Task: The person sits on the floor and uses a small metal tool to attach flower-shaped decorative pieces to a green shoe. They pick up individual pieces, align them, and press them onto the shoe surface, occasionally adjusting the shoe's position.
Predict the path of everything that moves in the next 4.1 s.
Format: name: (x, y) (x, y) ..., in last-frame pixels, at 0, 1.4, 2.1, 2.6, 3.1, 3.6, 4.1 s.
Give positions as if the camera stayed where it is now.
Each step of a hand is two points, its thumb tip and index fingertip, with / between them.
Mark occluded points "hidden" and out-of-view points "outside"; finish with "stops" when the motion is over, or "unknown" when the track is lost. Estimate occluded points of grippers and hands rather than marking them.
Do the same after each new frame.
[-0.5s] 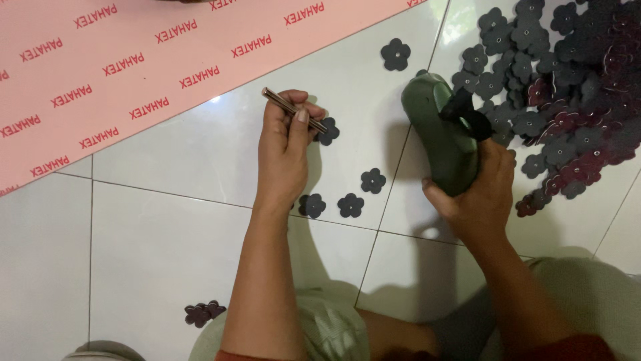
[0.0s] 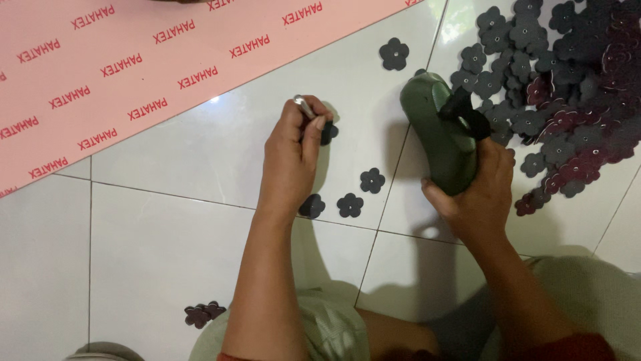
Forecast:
metal punch tool: (307, 110) (308, 109) (369, 142) (293, 110) (312, 113) (313, 115) (340, 126)
green shoe form with black strap: (442, 133) (461, 136) (443, 129) (440, 130) stops
black flower piece: (372, 179) (372, 179) (372, 179) (346, 135) stops
left hand: (320, 118)/(322, 114) (319, 115)/(326, 109) (374, 184)/(359, 156) (322, 120)/(306, 114) (327, 118)/(326, 98) (326, 119)/(326, 105) (346, 132)/(348, 124)
right hand: (429, 186)/(479, 135) (422, 201)/(465, 138) (427, 183)/(480, 130) stops

